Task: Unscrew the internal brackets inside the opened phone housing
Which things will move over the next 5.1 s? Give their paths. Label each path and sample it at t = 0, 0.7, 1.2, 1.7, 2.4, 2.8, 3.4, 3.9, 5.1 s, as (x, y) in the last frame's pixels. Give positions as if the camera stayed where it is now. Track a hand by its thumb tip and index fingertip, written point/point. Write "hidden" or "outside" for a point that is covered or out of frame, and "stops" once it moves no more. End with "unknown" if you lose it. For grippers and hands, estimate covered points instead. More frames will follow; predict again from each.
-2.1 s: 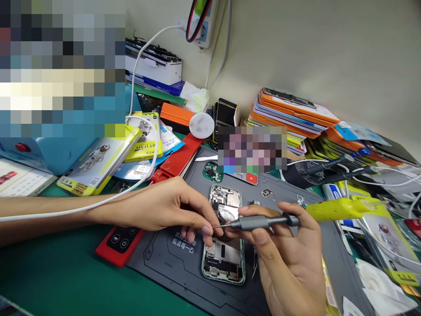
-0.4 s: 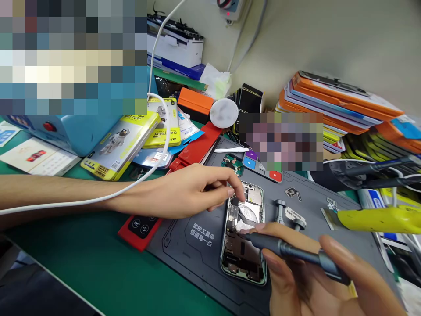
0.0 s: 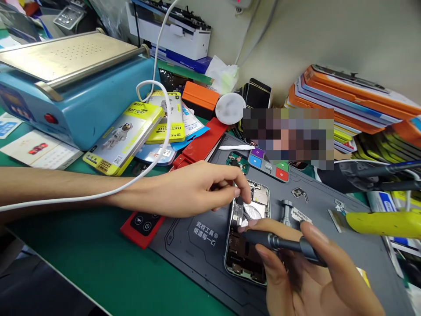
grey precision screwdriver: (276, 242) (267, 242) (268, 250) (268, 246) (333, 260) (308, 240) (297, 231) (302, 227) (309, 229)
left hand: (238, 192)/(248, 203) (241, 196)/(244, 205) (242, 199)/(244, 209) (244, 200)/(245, 209) (249, 224)/(249, 220) (246, 225)/(254, 225) (249, 223)/(251, 220) (249, 226)/(260, 223) (248, 220)/(255, 223)
right hand: (260, 241)/(297, 217) (277, 260)/(304, 237) (280, 265)/(293, 235) (272, 262)/(281, 234) (301, 258)/outside (303, 245)/(370, 225) (299, 237)/(335, 223) (308, 226)/(334, 209) (310, 233)/(351, 221)

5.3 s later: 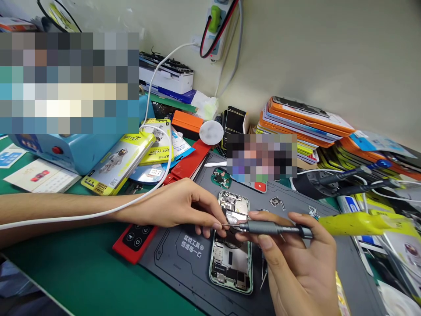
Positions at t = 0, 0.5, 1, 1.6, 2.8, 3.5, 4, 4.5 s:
grey precision screwdriver: (266, 227) (264, 227) (264, 227) (262, 227) (263, 227) (262, 226) (267, 229) (254, 266)
left hand: (223, 228)/(229, 230) (222, 228)/(228, 232) (223, 231)/(229, 236) (222, 232)/(227, 238) (224, 234)/(227, 239) (224, 237)/(228, 244) (222, 230)/(230, 234) (217, 205)/(227, 215)
right hand: (268, 229)/(291, 214) (266, 226)/(284, 211) (267, 229)/(284, 210) (267, 227)/(282, 205) (264, 226)/(280, 202) (265, 226)/(278, 200) (275, 225)/(281, 197) (245, 264)/(242, 247)

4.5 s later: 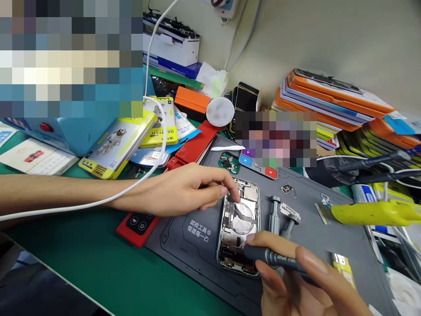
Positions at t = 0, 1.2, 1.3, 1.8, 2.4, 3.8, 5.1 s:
grey precision screwdriver: (270, 256) (261, 253) (261, 253) (261, 253) (250, 253) (257, 262) (250, 260)
left hand: (228, 191)/(238, 202) (207, 234)/(210, 248) (207, 234)/(210, 247) (206, 235)/(210, 249) (205, 235)/(208, 251) (208, 233)/(215, 255) (209, 237)/(205, 247)
right hand: (257, 252)/(259, 238) (249, 254)/(250, 230) (250, 254)/(253, 230) (251, 255)/(254, 230) (284, 304)/(274, 248) (288, 285)/(260, 257) (274, 273)/(249, 256)

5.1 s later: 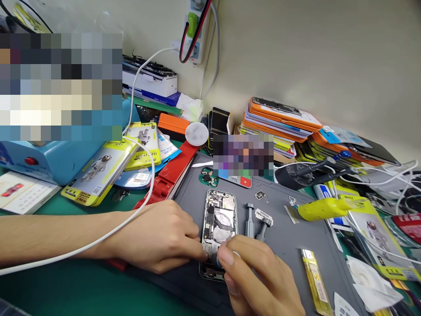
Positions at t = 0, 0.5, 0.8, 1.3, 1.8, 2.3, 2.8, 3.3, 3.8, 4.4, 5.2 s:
grey precision screwdriver: (218, 260) (218, 258) (219, 257) (218, 258) (219, 257) (219, 253) (219, 256) (219, 257) (217, 257) (251, 224) (244, 226)
left hand: (190, 248)/(187, 259) (190, 248)/(188, 259) (189, 246)/(189, 261) (189, 245)/(191, 260) (189, 243)/(194, 258) (189, 238)/(199, 250) (189, 244)/(190, 257) (187, 244)/(184, 257) (186, 242)/(188, 256) (209, 226)/(206, 220) (202, 229)/(228, 216)
right hand: (238, 267)/(217, 255) (231, 263)/(217, 254) (235, 262)/(218, 249) (231, 260)/(218, 252) (231, 259)/(217, 245) (235, 264)/(227, 237) (222, 260)/(212, 246) (226, 260)/(213, 249) (222, 265)/(210, 250) (252, 231)/(285, 199) (251, 228)/(262, 207)

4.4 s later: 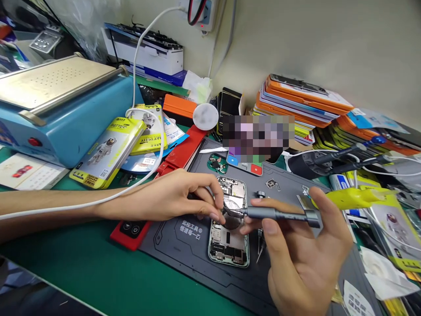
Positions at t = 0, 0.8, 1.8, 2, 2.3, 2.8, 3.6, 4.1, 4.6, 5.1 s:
grey precision screwdriver: (268, 213) (263, 215) (255, 214) (252, 214) (252, 211) (234, 244) (226, 245) (220, 246) hidden (315, 223)
left hand: (221, 213)/(218, 208) (213, 216)/(242, 204) (212, 218)/(237, 209) (212, 218)/(237, 211) (212, 223)/(242, 212) (209, 196)/(228, 198) (208, 200)/(227, 202) (208, 200)/(227, 204) (218, 235)/(227, 226) (212, 269)/(217, 253)
right hand: (268, 221)/(314, 189) (268, 217)/(283, 196) (262, 214)/(275, 196) (263, 214)/(274, 196) (265, 210)/(274, 189) (238, 252)/(232, 233) unknown

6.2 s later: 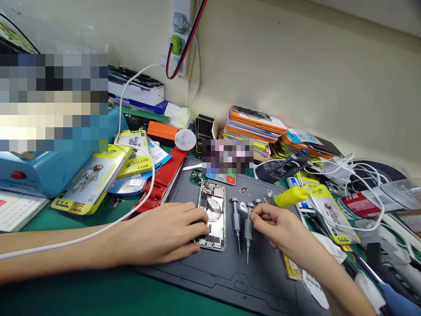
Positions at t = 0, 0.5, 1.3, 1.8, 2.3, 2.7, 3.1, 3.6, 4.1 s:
grey precision screwdriver: (248, 229) (232, 228) (239, 221) (252, 178) (263, 189) (262, 201) (254, 202) (220, 224) (217, 224)
left hand: (197, 245)/(204, 238) (196, 247)/(203, 239) (195, 246)/(203, 241) (196, 247)/(204, 241) (196, 246)/(204, 240) (197, 245)/(204, 239) (199, 246)/(199, 235) (195, 232)/(189, 232) (196, 232)/(191, 232)
right hand: (250, 217)/(252, 226) (232, 215)/(240, 218) (238, 200)/(247, 211) (243, 158)/(243, 159) (269, 165)/(266, 177) (268, 186)/(264, 181) (250, 205)/(268, 180) (222, 231)/(231, 206) (221, 230)/(228, 207)

